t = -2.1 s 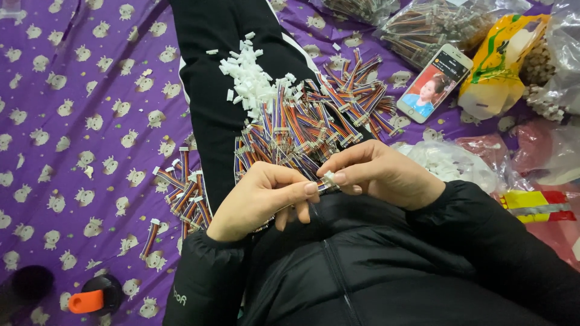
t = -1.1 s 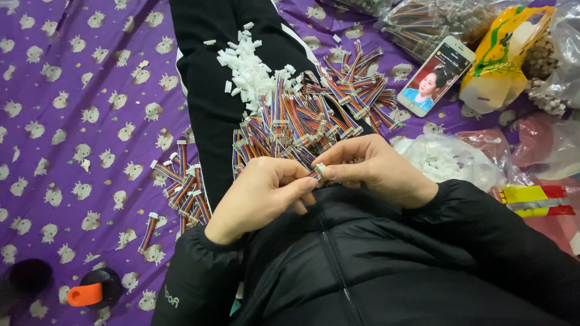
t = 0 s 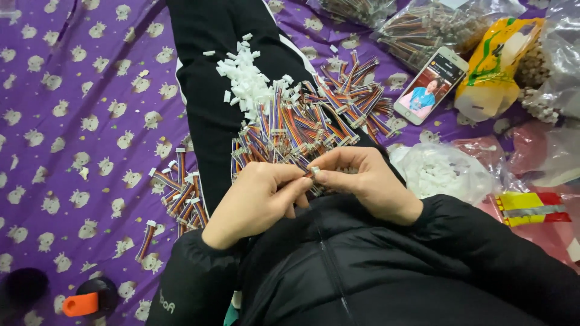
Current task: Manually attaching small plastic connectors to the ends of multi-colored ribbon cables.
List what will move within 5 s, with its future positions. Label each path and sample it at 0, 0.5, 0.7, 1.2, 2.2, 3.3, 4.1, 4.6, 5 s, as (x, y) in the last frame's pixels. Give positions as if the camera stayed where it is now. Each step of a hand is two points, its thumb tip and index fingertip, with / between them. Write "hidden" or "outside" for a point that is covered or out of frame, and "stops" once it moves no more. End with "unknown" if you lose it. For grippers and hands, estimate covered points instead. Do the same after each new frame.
multi-colored ribbon cable: hidden hidden hidden hidden (318, 154) (308, 175) (325, 205) (316, 176) (319, 168)
left hand: (304, 182)/(309, 196) (301, 180)/(300, 192) (303, 179)/(305, 191) (298, 178)/(300, 193) (326, 173)/(342, 154) (302, 154)/(318, 147) (331, 189)/(347, 190) (320, 167)/(331, 164) (315, 170)/(327, 173)
right hand: (314, 176)/(310, 166) (314, 178)/(311, 167) (313, 178)/(310, 167) (317, 177)/(311, 165) (333, 176)/(324, 178) (333, 205)/(327, 205) (324, 169)/(316, 171) (344, 135)/(316, 123) (339, 162)/(323, 153)

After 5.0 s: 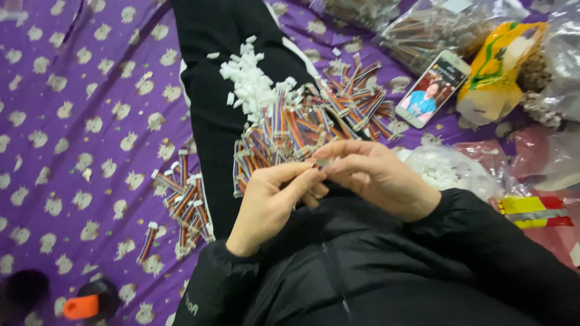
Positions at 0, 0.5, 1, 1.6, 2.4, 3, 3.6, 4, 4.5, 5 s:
multi-colored ribbon cable: (317, 172) (321, 179) (321, 184) (324, 192) (321, 196) (318, 195) (317, 191) (312, 185) (309, 181) (306, 177)
small white plastic connector: hidden (328, 173) (326, 180) (324, 186) (330, 185) (327, 186) (324, 185) (318, 180) (317, 176) (315, 175)
left hand: (313, 175)/(325, 177) (318, 186)/(329, 188) (319, 191)/(329, 192) (321, 197)/(331, 198) (316, 199)/(323, 207) (314, 197)/(318, 207) (313, 199)/(317, 203) (307, 191)/(311, 195) (303, 186)/(308, 197) (301, 183)/(303, 196)
right hand: (337, 166)/(321, 157) (333, 179)/(319, 171) (327, 191)/(309, 167) (330, 195)/(313, 175) (337, 185)/(330, 181) (332, 188)/(326, 180) (329, 189)/(325, 180) (321, 188)/(319, 177) (322, 182)/(321, 173) (318, 180)/(317, 169)

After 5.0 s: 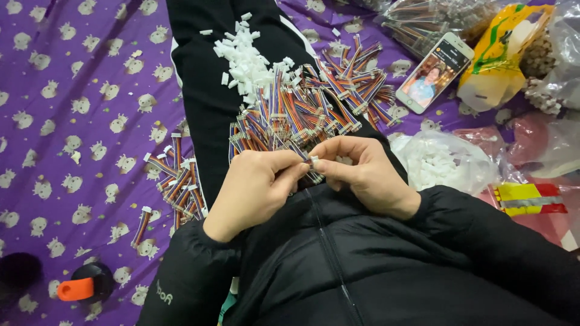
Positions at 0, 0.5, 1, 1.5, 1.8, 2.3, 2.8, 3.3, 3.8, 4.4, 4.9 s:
multi-colored ribbon cable: (305, 163) (234, 154) hidden hidden hidden hidden hidden hidden hidden hidden hidden
multi-colored ribbon cable: hidden hidden hidden (313, 154) (314, 137) (300, 143) (305, 163) (316, 180) (305, 142) (300, 154) (314, 185)
small white plastic connector: (314, 161) (246, 145) hidden hidden hidden hidden hidden hidden hidden hidden hidden
handful of white plastic connectors: (344, 160) hidden hidden hidden hidden hidden hidden (356, 142) hidden hidden (347, 149)
left hand: (300, 168)/(302, 182) (240, 158)/(250, 163) (227, 155)/(233, 146) (287, 165)/(297, 164) (322, 161)/(331, 141) (312, 157)/(318, 149) (304, 142)/(310, 129) (327, 168)/(336, 163) (316, 149)/(324, 147) (305, 146)/(316, 150) (323, 171)/(330, 185)
right hand: (318, 166)/(317, 156) (319, 154)/(316, 153) (323, 178)/(324, 177) (335, 165)/(327, 168) (329, 158)/(323, 161) (318, 175)/(320, 182) (319, 194)/(315, 196) (323, 150)/(319, 137) (314, 172)/(313, 181) (311, 182)/(326, 197) (312, 157)/(310, 163)

